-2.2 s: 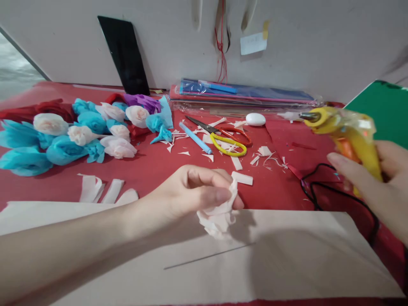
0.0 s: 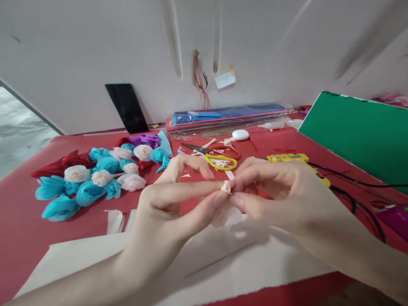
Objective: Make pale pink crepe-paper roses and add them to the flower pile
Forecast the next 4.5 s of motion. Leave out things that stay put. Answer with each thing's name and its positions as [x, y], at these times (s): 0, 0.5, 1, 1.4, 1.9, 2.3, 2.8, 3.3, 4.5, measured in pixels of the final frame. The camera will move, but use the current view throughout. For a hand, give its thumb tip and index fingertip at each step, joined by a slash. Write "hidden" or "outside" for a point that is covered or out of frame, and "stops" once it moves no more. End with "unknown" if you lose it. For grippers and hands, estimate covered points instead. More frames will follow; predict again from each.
pale pink crepe-paper rose: [226, 207] [223, 204] [224, 206] [228, 210] [229, 207] [228, 203] [226, 186] [233, 179] [232, 168]
left hand: [222, 191]/[244, 192] [221, 192]/[228, 197] [224, 187]/[228, 198] [228, 192]/[232, 196] [224, 185]/[223, 191] [222, 181]/[219, 186] [213, 172]/[207, 178] [215, 179]/[202, 189] [219, 180]/[221, 173]
right hand: [228, 200]/[232, 205] [234, 199]/[235, 212] [228, 196]/[221, 201] [223, 204]/[220, 208] [225, 197]/[223, 204] [270, 155]/[266, 171] unknown

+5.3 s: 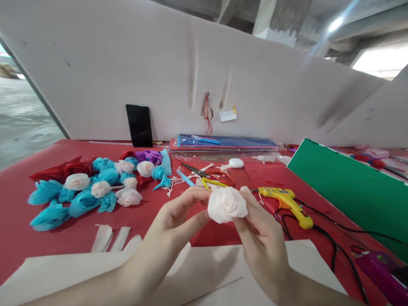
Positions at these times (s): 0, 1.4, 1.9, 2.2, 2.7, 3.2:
pale pink crepe-paper rose: [226, 205] [218, 211] [215, 208] [217, 211] [219, 215] [217, 210]
left hand: [216, 207]/[222, 201] [220, 213]/[220, 214] [210, 202]/[223, 204] [215, 209]/[223, 213] [219, 215]/[223, 218] [220, 211]/[217, 214]
right hand: [228, 209]/[210, 205] [229, 218]/[217, 213] [228, 214]/[228, 213] [229, 215]/[224, 220] [233, 217]/[221, 224] [225, 207]/[216, 211]

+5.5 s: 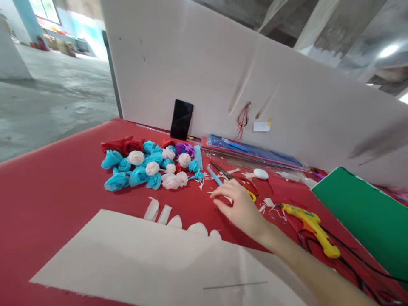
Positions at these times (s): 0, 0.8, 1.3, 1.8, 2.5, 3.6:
thin metal wire: [235, 286] [227, 290] [233, 238] [233, 238] [233, 239] [240, 237]
right hand: [214, 199]/[211, 202] [245, 277]/[248, 292] [258, 252]/[247, 256] [255, 254]/[240, 247] [252, 254]/[239, 248] [262, 249]/[252, 250]

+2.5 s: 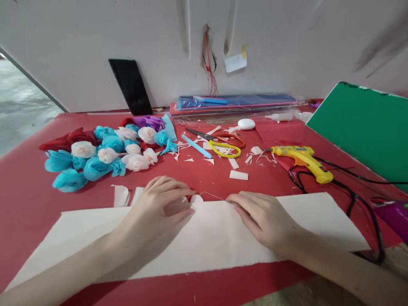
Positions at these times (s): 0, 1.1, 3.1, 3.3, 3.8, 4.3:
thin metal wire: [217, 197] [222, 194] [224, 207] stops
pale pink crepe-paper petal: [197, 199] [198, 198] [196, 191] [196, 191] [195, 191] [192, 185]
left hand: [190, 205]/[195, 199] [191, 204]/[198, 201] [190, 182]/[194, 184] [191, 185]/[196, 185] [191, 183]/[195, 185] [186, 179]/[189, 180]
right hand: [237, 205]/[226, 203] [247, 198]/[237, 202] unknown

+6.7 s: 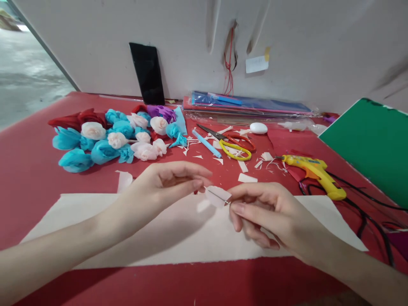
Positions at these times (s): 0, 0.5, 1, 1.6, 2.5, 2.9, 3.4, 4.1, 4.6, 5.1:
thin metal wire: [223, 200] [221, 212] [221, 211] [220, 211] [220, 216] [219, 213] [221, 209] [219, 213] [234, 225] [220, 212]
pale pink crepe-paper petal: [217, 196] [215, 203] [215, 206] [213, 204] [218, 206] [219, 204] [217, 202] [215, 205] [215, 209] [216, 205]
left hand: [202, 183]/[212, 182] [213, 202]/[219, 211] [214, 207]/[210, 220] [213, 205]/[204, 217] [207, 207]/[212, 215] [209, 196]/[208, 209] [210, 202]/[214, 197] [213, 205]/[220, 217] [215, 207]/[209, 228] [215, 201]/[209, 225]
right hand: [230, 205]/[224, 208] [227, 217]/[223, 223] [216, 216]/[214, 220] [221, 212]/[217, 215] [220, 216]/[227, 228] [218, 216]/[224, 224] [225, 216]/[224, 223] [217, 219]/[219, 223] [220, 221]/[226, 229] [218, 218]/[222, 229]

